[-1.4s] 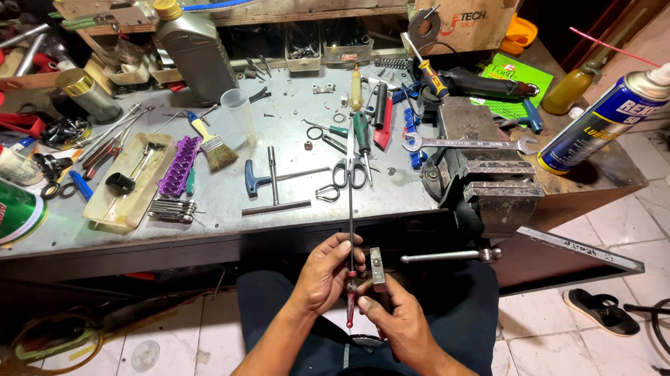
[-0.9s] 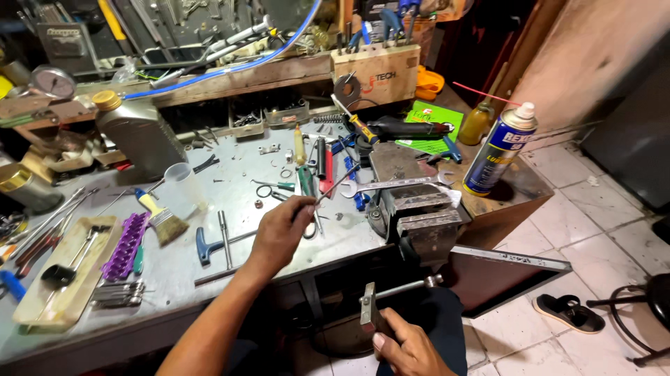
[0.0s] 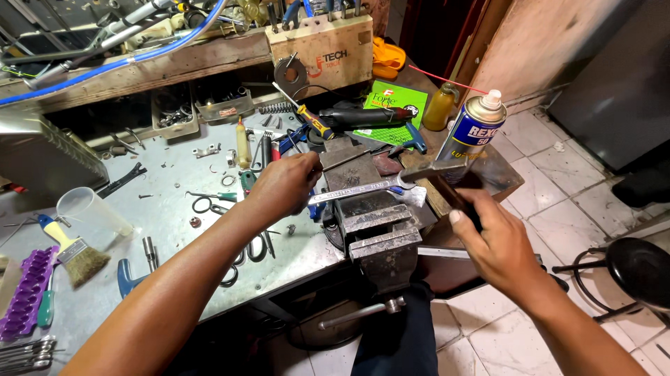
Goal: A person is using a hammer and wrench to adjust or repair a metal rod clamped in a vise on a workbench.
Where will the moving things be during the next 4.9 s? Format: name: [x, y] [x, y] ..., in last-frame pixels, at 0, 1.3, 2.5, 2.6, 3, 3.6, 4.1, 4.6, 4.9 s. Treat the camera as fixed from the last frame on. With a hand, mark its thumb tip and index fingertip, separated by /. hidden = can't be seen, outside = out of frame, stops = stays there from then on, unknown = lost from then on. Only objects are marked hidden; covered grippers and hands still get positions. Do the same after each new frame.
metal skewer rod with red lever: [327, 168] [328, 177] [240, 236] [228, 253] [196, 309] [179, 323] [275, 352] [238, 343] [237, 339]
small hammer with wooden handle: [452, 196] [381, 146] [356, 177] [339, 177] [305, 203] [276, 182] [299, 336] [252, 272] [250, 272]
large silver open-end wrench: [356, 190] [356, 190] [336, 200] [328, 201] [301, 213] [274, 199] [267, 194] stops
left hand: [317, 174]/[317, 172] [318, 187]/[316, 186] [240, 227]/[246, 223] [225, 251]/[232, 247] [188, 302]/[203, 291] [172, 317]/[187, 310] [263, 360]/[274, 354] [242, 368]/[254, 360] [234, 359]/[251, 346]
right hand: [454, 216]/[454, 194] [397, 165]/[379, 140] [380, 180]/[358, 168] [364, 181]/[347, 171] [326, 203]/[315, 188] [291, 180]/[292, 173] [274, 334]/[282, 317] [231, 302]/[223, 304] [233, 301]/[228, 307]

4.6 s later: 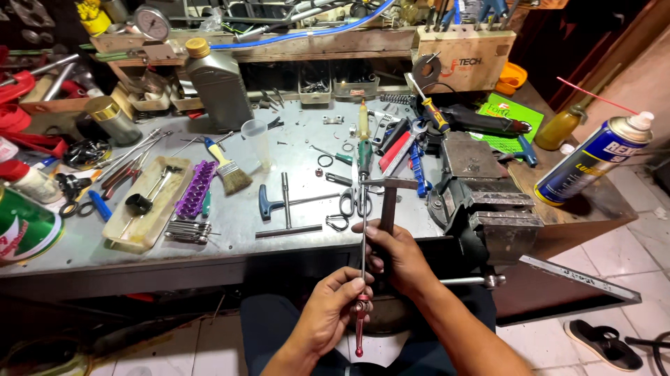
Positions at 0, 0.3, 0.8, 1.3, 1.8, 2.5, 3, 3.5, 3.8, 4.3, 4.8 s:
metal skewer rod with red lever: [363, 263] [365, 259] [379, 240] [384, 238] [385, 238] [386, 243] [385, 241] [386, 239] [386, 239] stops
small hammer with wooden handle: [387, 211] [384, 212] [394, 200] [399, 196] [402, 196] [402, 195] [399, 191] [399, 190] [400, 190] [401, 189] [410, 189]
left hand: [365, 282]/[371, 282] [368, 269]/[377, 267] [379, 251]/[389, 244] [380, 245]/[392, 236] [384, 245]/[392, 243] [391, 249]/[393, 258] [392, 250]/[392, 259] [392, 246]/[394, 258] [389, 249]/[395, 259] [388, 250]/[399, 255] [384, 254]/[396, 256]
right hand: [367, 229]/[355, 231] [365, 230]/[357, 235] [376, 214]/[365, 221] [380, 209]/[370, 217] [383, 210]/[371, 215] [383, 211]/[371, 212] [382, 208]/[370, 209] [379, 206]/[370, 209] [380, 205]/[371, 210] [380, 203]/[374, 209] [387, 205]/[382, 209]

